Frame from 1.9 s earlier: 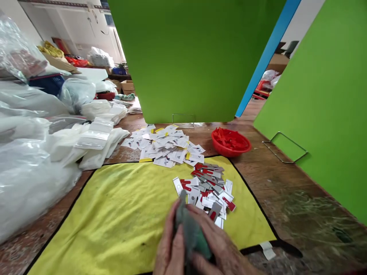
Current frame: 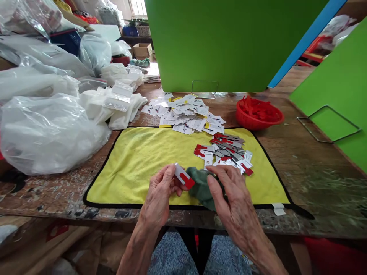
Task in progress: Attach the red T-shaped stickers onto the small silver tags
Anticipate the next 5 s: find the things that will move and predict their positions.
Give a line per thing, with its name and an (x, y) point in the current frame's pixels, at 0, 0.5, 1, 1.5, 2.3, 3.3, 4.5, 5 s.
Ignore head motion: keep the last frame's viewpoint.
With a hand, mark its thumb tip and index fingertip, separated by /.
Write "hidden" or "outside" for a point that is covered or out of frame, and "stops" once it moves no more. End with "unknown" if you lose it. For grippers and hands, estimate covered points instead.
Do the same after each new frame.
green cloth: (202, 187) (203, 212) (201, 189) (184, 193) (183, 200) (216, 199) (213, 199) (224, 194)
silver tag with red sticker: (184, 177) (189, 178) (170, 188) (172, 184) (175, 178) (177, 175) stops
silver tag with red sticker: (201, 151) (201, 151) (201, 151) (201, 151) (201, 151) (193, 152) (165, 177) (165, 177)
left hand: (184, 165)/(180, 174) (201, 185)/(192, 176) (176, 184)/(174, 184) (182, 186)/(178, 186) (179, 170)/(175, 177) (197, 156)/(194, 160) (203, 148)/(204, 148) (205, 147)/(198, 155)
right hand: (208, 177)/(201, 173) (198, 177)/(199, 193) (206, 192)/(198, 184) (187, 191)/(181, 180) (178, 195)/(177, 193) (220, 190)/(212, 183) (205, 192)/(207, 196) (216, 180)/(208, 174)

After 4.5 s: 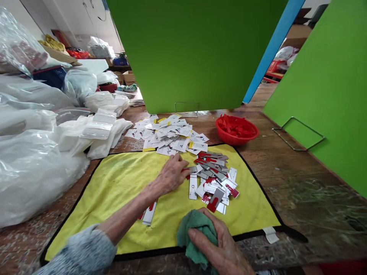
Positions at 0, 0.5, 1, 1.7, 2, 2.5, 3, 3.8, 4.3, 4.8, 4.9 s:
green cloth: (196, 235) (207, 226) (183, 216) (192, 226) (201, 215) (182, 219) (199, 240) (197, 214) (174, 208) (191, 235) (202, 226)
silver tag with red sticker: hidden (177, 182) (171, 202) (154, 219) (154, 219) (154, 219) (154, 219) (154, 219) (154, 219) (154, 219) hidden
silver tag with red sticker: hidden hidden hidden (184, 168) (174, 190) (170, 200) (149, 191) stops
silver tag with red sticker: hidden hidden hidden hidden hidden hidden hidden hidden hidden (167, 213) (157, 218)
left hand: (186, 170)/(187, 170) (184, 172)/(178, 181) (172, 191)/(167, 200) (187, 169)/(183, 169) (182, 178)/(173, 187) (176, 189)/(170, 197) (189, 188)/(191, 175) (184, 188)/(182, 194) (176, 195)/(170, 204) (168, 198)/(164, 202) (169, 186)/(166, 183)
right hand: (186, 227)/(191, 230) (197, 210)/(191, 201) (176, 212)/(173, 206) (189, 226)/(189, 220) (191, 205)/(186, 194) (175, 208)/(174, 206) (189, 225)/(192, 231) (191, 209)/(188, 203) (187, 220)/(172, 202) (178, 223)/(181, 224) (191, 220)/(192, 217)

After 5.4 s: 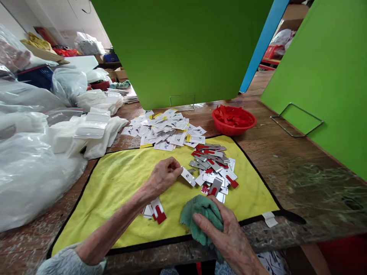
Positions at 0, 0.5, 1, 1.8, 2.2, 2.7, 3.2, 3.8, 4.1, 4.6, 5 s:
green cloth: (202, 218) (196, 188) (209, 188) (203, 219) (198, 219) (178, 183) (169, 236) (184, 247) (212, 242) (213, 208) (176, 183)
silver tag with red sticker: (188, 176) (180, 177) (179, 179) (179, 179) (173, 185) (168, 190) (162, 195) (158, 193) (157, 184) stops
silver tag with red sticker: hidden hidden (183, 185) (153, 194) stops
silver tag with round mark: hidden hidden hidden hidden hidden hidden hidden hidden hidden (194, 166) (187, 180)
left hand: (183, 169)/(179, 172) (182, 170)/(178, 168) (184, 175)/(180, 183) (160, 179)/(155, 182) (186, 175)/(182, 173) (183, 175)/(172, 183) (172, 181)/(165, 187) (167, 191)/(160, 187) (197, 185)/(193, 177) (188, 170)/(190, 173) (184, 188)/(178, 191)
right hand: (195, 211)/(195, 209) (197, 188)/(192, 177) (196, 182)/(193, 177) (186, 216)/(189, 217) (191, 218)/(192, 216) (184, 196)/(174, 178) (160, 216)/(172, 221) (172, 231)/(181, 243) (204, 227)/(204, 234) (211, 197)/(207, 195) (189, 192)/(181, 174)

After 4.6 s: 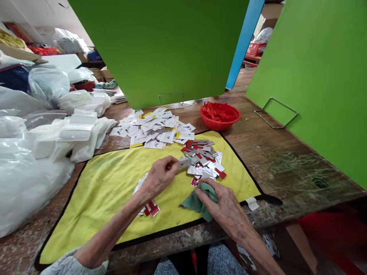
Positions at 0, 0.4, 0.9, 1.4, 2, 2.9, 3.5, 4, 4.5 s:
green cloth: (202, 200) (161, 181) (164, 212) (163, 221) outside (252, 233) (182, 199) (224, 215) (261, 183)
silver tag with round mark: (183, 163) (177, 176) (166, 200) (151, 190) (130, 188) (160, 181) stops
silver tag with red sticker: (202, 183) (202, 183) (202, 183) (202, 183) (202, 183) hidden hidden (166, 173) (169, 169)
left hand: (177, 167)/(180, 169) (171, 183)/(167, 187) (160, 190)/(155, 196) (143, 188)/(142, 193) (124, 182)/(121, 185) (201, 181)/(204, 175) (180, 183)/(176, 188) (160, 168)/(157, 171) (140, 200)/(138, 195)
right hand: (199, 190)/(197, 189) (177, 186)/(169, 171) (156, 197)/(162, 205) (162, 201)/(157, 199) (184, 263)/(187, 253) (237, 214)/(232, 218) (193, 210)/(177, 194) (209, 198)/(211, 193) (253, 173)/(250, 166)

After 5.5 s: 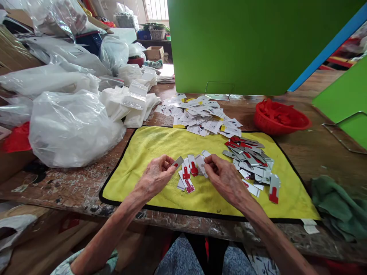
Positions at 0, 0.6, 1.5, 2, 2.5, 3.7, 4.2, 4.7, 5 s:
silver tag with red sticker: (188, 183) (188, 183) (188, 183) (188, 183) (188, 183) (191, 183) (176, 167) stops
silver tag with round mark: (201, 164) (195, 160) (209, 175) (211, 175) (212, 176) (213, 176) (223, 178) (231, 186) (231, 183)
left hand: (178, 167)/(175, 169) (176, 160)/(169, 165) (183, 164)/(182, 158) (180, 162)/(179, 159) (186, 180)/(182, 172) (192, 183)/(189, 181) (184, 166)/(183, 158) (195, 180)/(201, 172) (196, 172)/(201, 169)
right hand: (206, 166)/(202, 170) (199, 168)/(199, 167) (211, 179)/(211, 172) (212, 179)/(211, 173) (212, 179)/(212, 173) (213, 179)/(212, 173) (224, 181)/(222, 176) (230, 187)/(229, 184) (232, 183)/(228, 180)

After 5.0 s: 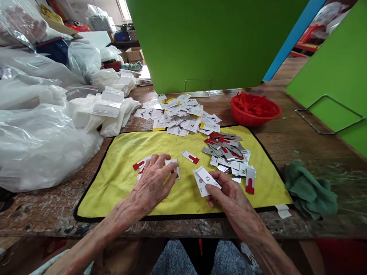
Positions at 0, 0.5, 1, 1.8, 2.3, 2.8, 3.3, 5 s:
green cloth: (310, 191) (310, 191) (310, 191) (310, 191) (310, 191) (306, 178) hidden (234, 227)
silver tag with round mark: (204, 182) (189, 181) (175, 172) (175, 172) (175, 172) hidden hidden hidden
silver tag with red sticker: (190, 157) (190, 157) (189, 155) (183, 169) (186, 165) hidden hidden hidden
left hand: (174, 175)/(180, 170) (195, 171)/(185, 173) (181, 169)/(176, 171) (174, 164)/(170, 172) (172, 149)/(170, 151) (201, 155)/(207, 154) (206, 158)/(207, 159) (201, 159)/(199, 157)
right hand: (203, 183)/(204, 179) (189, 181)/(187, 182) (196, 161)/(190, 161) (188, 170)/(182, 169) (209, 165)/(200, 156) (295, 174)/(293, 168) unknown

